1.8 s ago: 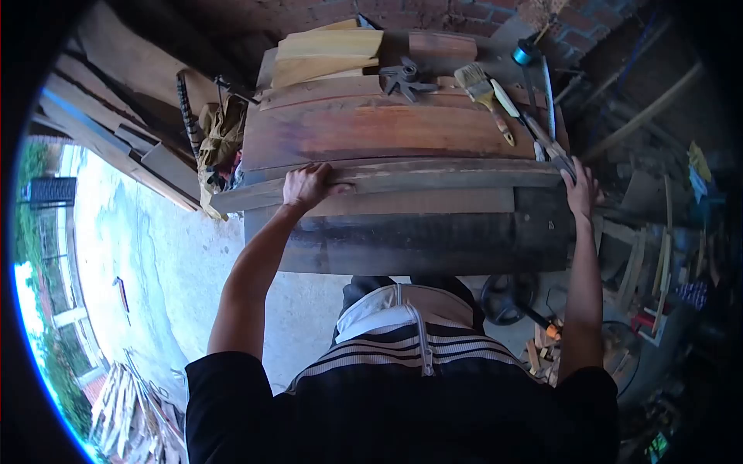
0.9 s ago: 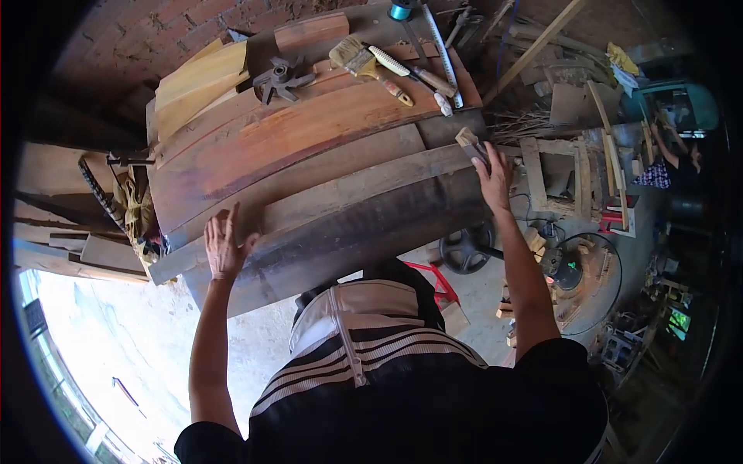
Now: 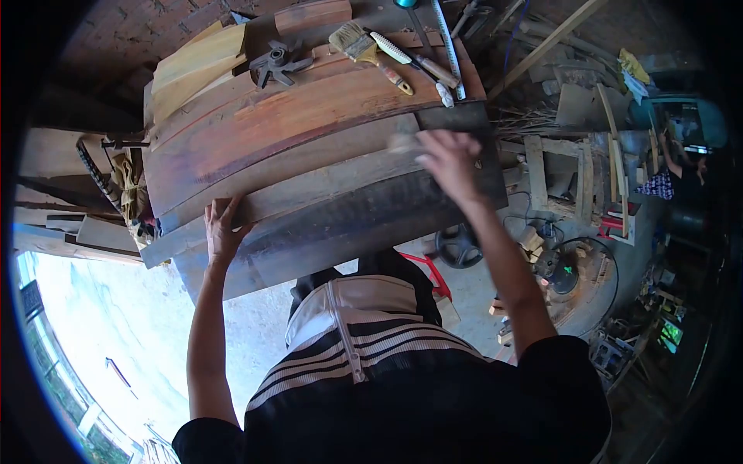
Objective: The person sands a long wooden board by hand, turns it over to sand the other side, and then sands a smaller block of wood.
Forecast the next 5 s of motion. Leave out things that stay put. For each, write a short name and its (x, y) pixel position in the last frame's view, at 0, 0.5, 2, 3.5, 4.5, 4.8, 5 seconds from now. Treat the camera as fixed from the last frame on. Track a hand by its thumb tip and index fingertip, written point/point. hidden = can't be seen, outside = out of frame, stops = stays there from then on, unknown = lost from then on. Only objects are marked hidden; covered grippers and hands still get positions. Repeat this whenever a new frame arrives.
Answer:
long narrow wooden board: (319, 186) (314, 186) (274, 193) (247, 209) (261, 207) (246, 210) (282, 196)
small sanding block: (412, 144) (459, 149) (227, 220) (146, 263) (211, 218) (279, 180) (228, 230)
left hand: (247, 224)/(238, 192) (246, 226)/(237, 195) (148, 256)/(149, 251) (147, 266)/(152, 252) (145, 264)/(152, 255) (171, 260)/(155, 244) (177, 258)/(166, 231)
right hand: (421, 160)/(420, 136) (464, 161)/(468, 137) (241, 228)/(223, 210) (157, 267)/(142, 256) (225, 227)/(208, 206) (287, 195)/(284, 170) (244, 236)/(227, 218)

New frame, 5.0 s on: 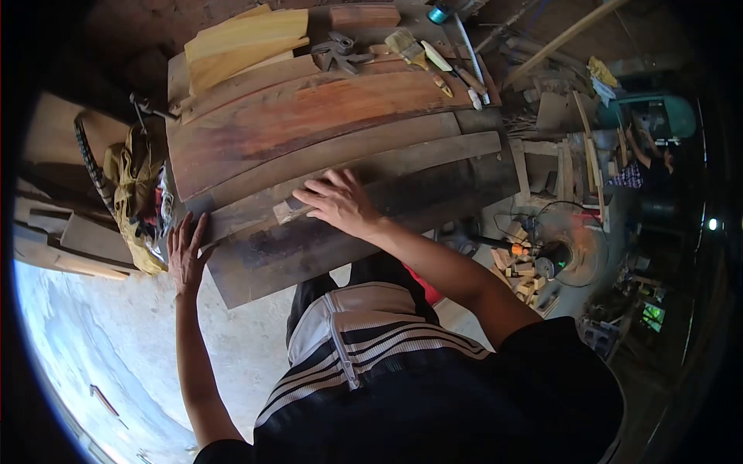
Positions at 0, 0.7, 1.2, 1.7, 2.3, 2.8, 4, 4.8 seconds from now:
long narrow wooden board: (342, 177) (347, 155) (335, 159) (298, 176) (280, 183) (297, 175) (372, 147) (376, 144)
small sanding block: (297, 205) (486, 117) (314, 166) (352, 152) (308, 162) (159, 242) (398, 136) (513, 109)
left hand: (209, 248)/(202, 212) (191, 235)/(193, 209) (202, 233)/(199, 206) (163, 257)/(153, 244) (169, 258)/(155, 245) (171, 266)/(158, 246) (286, 166)/(279, 167) (282, 169)/(276, 171)
right hand: (312, 214)/(301, 191) (484, 125)/(495, 113) (331, 172)/(319, 148) (372, 160)/(362, 133) (339, 165)/(324, 139) (173, 246)/(158, 229) (401, 149)/(398, 128) (504, 118)/(510, 106)

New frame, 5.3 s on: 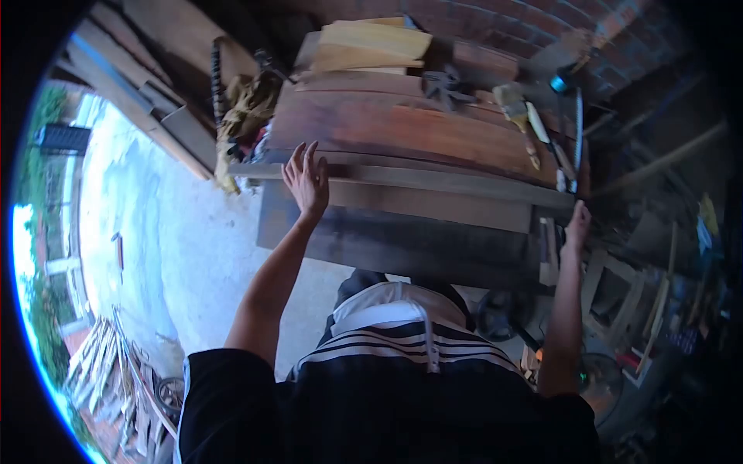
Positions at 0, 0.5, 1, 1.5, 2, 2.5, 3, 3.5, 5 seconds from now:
long narrow wooden board: (406, 180) (427, 196) (413, 232) (359, 232) (346, 225) (343, 225) (356, 162) (384, 136) (394, 112)
shorter wide brown board: (418, 204) (418, 204) (418, 204) (418, 204) (418, 204) (418, 204) (418, 204) (418, 204) (361, 204)
left hand: (321, 160)/(310, 144) (247, 179)/(247, 173) (218, 185)/(229, 179) (206, 199)/(221, 189) (205, 201)/(219, 189) (206, 208)/(225, 194) (209, 151)/(226, 140) (228, 127)/(242, 126) (235, 191)/(240, 200)
right hand: (577, 200)/(578, 206) (582, 214)/(588, 205) (590, 271)/(584, 256) (588, 271)/(586, 264) (566, 256)/(559, 244) (543, 247)/(533, 236) (543, 186)/(538, 187) (524, 154)/(538, 160) (470, 209)/(489, 204)

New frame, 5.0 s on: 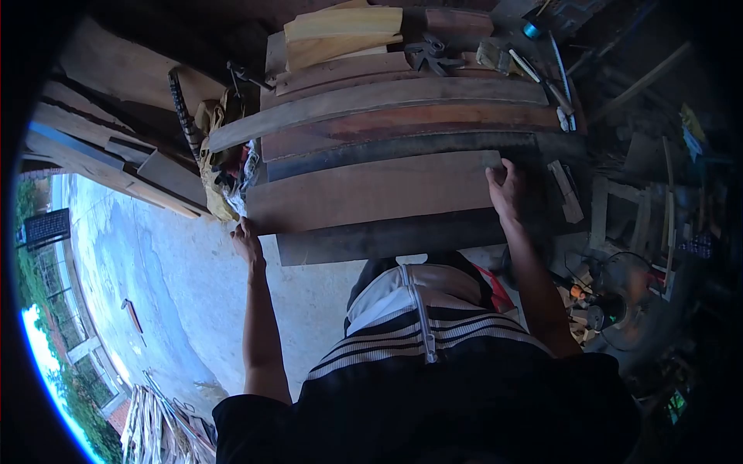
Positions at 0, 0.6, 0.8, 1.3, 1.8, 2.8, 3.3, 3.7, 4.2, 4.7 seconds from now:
small sanding block: (564, 191) (564, 191) (565, 185) (494, 169) (484, 174) (443, 174) (269, 206) (463, 190) (333, 192) (364, 183)
shorter wide brown board: (374, 193) (380, 189) (382, 190) (392, 187) (376, 191) (355, 191) (373, 184) (364, 190) (379, 189) (383, 190)
left hand: (242, 218)/(248, 225) (264, 218)/(249, 219) (273, 223)/(250, 224) (331, 212)/(280, 208) (328, 222)/(287, 210) (328, 223)/(270, 220) stops
right hand: (488, 169)/(504, 159) (532, 190)/(557, 170) (554, 194)/(580, 179) (498, 184)/(506, 163) (495, 186)/(490, 161) (451, 185)/(443, 160) (288, 210)/(279, 194) (467, 201)/(463, 179) (348, 204)/(345, 186) (381, 196)/(379, 177)

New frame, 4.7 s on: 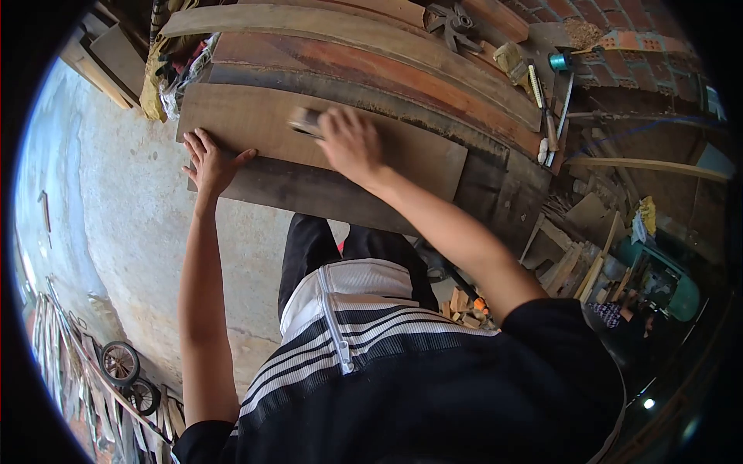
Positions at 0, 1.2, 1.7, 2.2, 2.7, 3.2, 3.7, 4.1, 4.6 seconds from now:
small sanding block: (313, 123) (442, 159) (456, 199) (316, 161) (258, 144) (278, 150) (219, 125) (246, 128) (247, 133)
shorter wide brown board: (327, 137) (332, 134) (328, 138) (310, 130) (294, 120) (291, 118) (259, 117) (258, 118) (248, 120)
left hand: (253, 152)/(196, 129) (275, 149)/(216, 120) (275, 148)/(215, 120) (241, 138)/(201, 123) (182, 140)/(183, 129) (196, 149)/(198, 132) (221, 153)/(189, 146) (240, 145)/(195, 146) (241, 151)/(194, 147)
right hand: (325, 144)/(332, 122) (439, 172)/(447, 151) (453, 205)/(454, 183) (334, 173)/(327, 150) (273, 157)/(267, 135) (281, 161)/(275, 138) (227, 137)/(228, 115) (256, 140)/(248, 118) (252, 143)/(244, 122)

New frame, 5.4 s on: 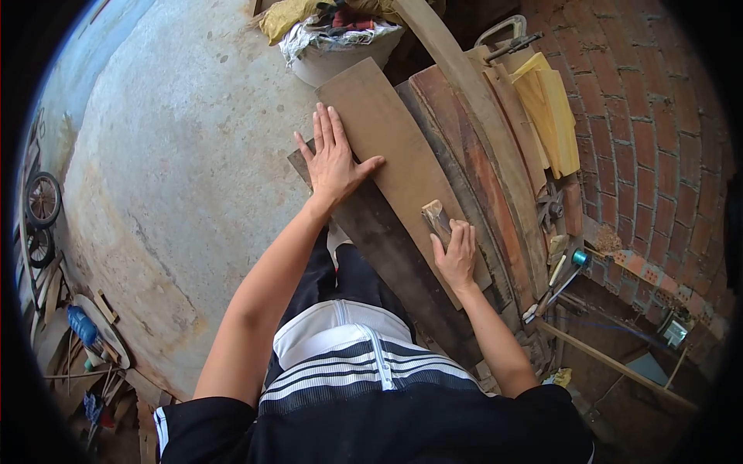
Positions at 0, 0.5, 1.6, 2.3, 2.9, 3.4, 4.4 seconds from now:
small sanding block: (441, 225) (366, 63) (370, 97) (364, 56) (366, 53) (373, 54) (439, 229)
shorter wide brown board: (409, 172) (403, 175) (404, 170) (403, 172) (420, 177) (421, 182) (436, 201)
left hand: (379, 156)/(326, 110) (384, 161)/(329, 108) (383, 163)/(332, 110) (374, 178)/(333, 111) (378, 174)/(330, 108) (377, 174)/(328, 109) (310, 89)/(314, 76)
right hand: (434, 231)/(450, 215) (368, 83)/(385, 67) (369, 116)/(385, 98) (360, 78)/(377, 63) (359, 76)/(376, 62) (365, 71)/(385, 55) (429, 239)/(448, 228)

